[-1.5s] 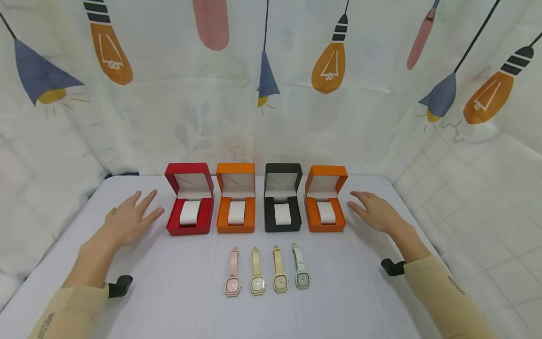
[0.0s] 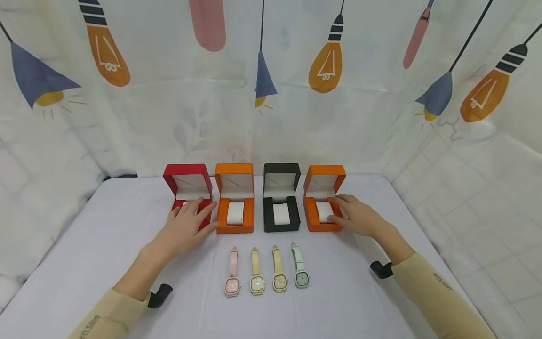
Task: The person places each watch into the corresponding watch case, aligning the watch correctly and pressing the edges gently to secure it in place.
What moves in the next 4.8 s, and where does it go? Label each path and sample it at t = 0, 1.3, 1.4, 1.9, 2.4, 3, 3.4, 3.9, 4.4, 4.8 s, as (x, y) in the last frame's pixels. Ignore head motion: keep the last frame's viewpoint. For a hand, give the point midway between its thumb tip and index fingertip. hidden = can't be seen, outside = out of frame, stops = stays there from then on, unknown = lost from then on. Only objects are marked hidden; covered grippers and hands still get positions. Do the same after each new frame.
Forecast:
left hand: (205, 217) (233, 224) (234, 224) unknown

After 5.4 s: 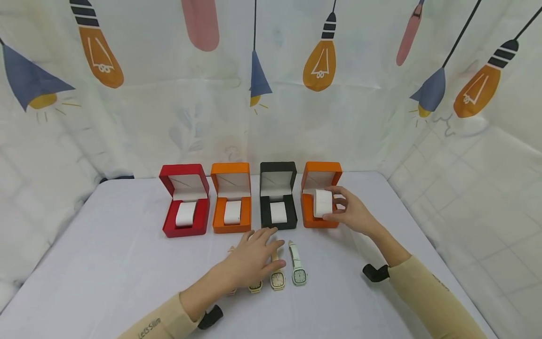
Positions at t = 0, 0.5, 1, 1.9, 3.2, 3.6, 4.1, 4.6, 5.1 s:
white watch cushion: (323, 203) (321, 207) (319, 210) (318, 212) (319, 213) (318, 213) (319, 215) (314, 217) (304, 222)
mint green watch: (299, 273) (299, 273) (299, 273) (299, 273) (308, 268) (309, 267) (303, 256) (290, 243) (282, 235)
left hand: (276, 256) (278, 258) (282, 267) (289, 274) (299, 277) (301, 274) (296, 257) (283, 241) (274, 231)
right hand: (317, 204) (315, 206) (313, 210) (311, 213) (313, 214) (312, 214) (312, 216) (308, 217) (299, 222)

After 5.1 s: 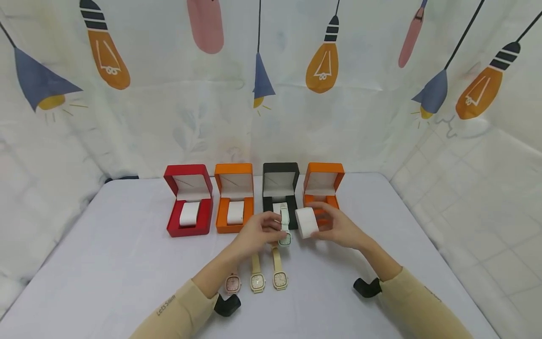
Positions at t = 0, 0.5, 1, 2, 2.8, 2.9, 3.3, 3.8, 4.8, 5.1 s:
white watch cushion: (307, 222) (297, 225) (295, 226) (293, 227) (289, 224) (290, 224) (289, 222) (288, 220) stops
mint green watch: (285, 234) (281, 233) (280, 233) (277, 235) (278, 234) (278, 234) (277, 229) (275, 227) stops
right hand: (301, 222) (292, 225) (290, 226) (285, 227) (282, 224) (282, 224) (283, 222) (282, 220) stops

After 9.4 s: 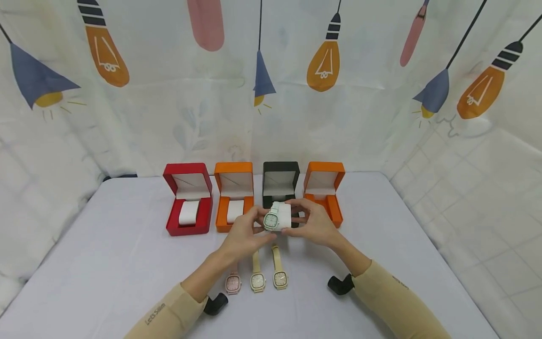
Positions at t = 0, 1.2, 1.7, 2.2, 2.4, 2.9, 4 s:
white watch cushion: (281, 217) (276, 211) (277, 210) (282, 208) stops
mint green watch: (271, 219) (264, 216) (265, 215) (271, 214) (271, 215) (272, 212) (274, 208)
left hand: (265, 227) (260, 222) (259, 221) (262, 221) (262, 219) (263, 214) (264, 212)
right hand: (275, 220) (270, 215) (272, 214) (278, 212) (279, 212) (280, 210) (276, 207)

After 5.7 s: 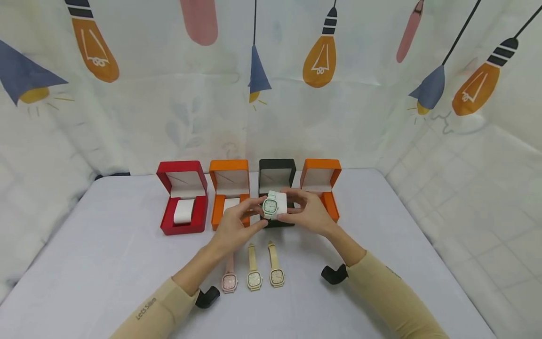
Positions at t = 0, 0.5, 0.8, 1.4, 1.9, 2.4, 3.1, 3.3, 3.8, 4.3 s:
white watch cushion: (278, 204) (276, 204) (274, 202) (277, 199) (276, 206) (275, 209) (273, 211) (272, 211) stops
mint green watch: (269, 205) (268, 206) (266, 204) (269, 202) (270, 212) (268, 216) (266, 219) (265, 221) stops
right hand: (270, 205) (269, 206) (267, 204) (270, 202) (271, 208) (269, 210) (268, 212) (267, 213) stops

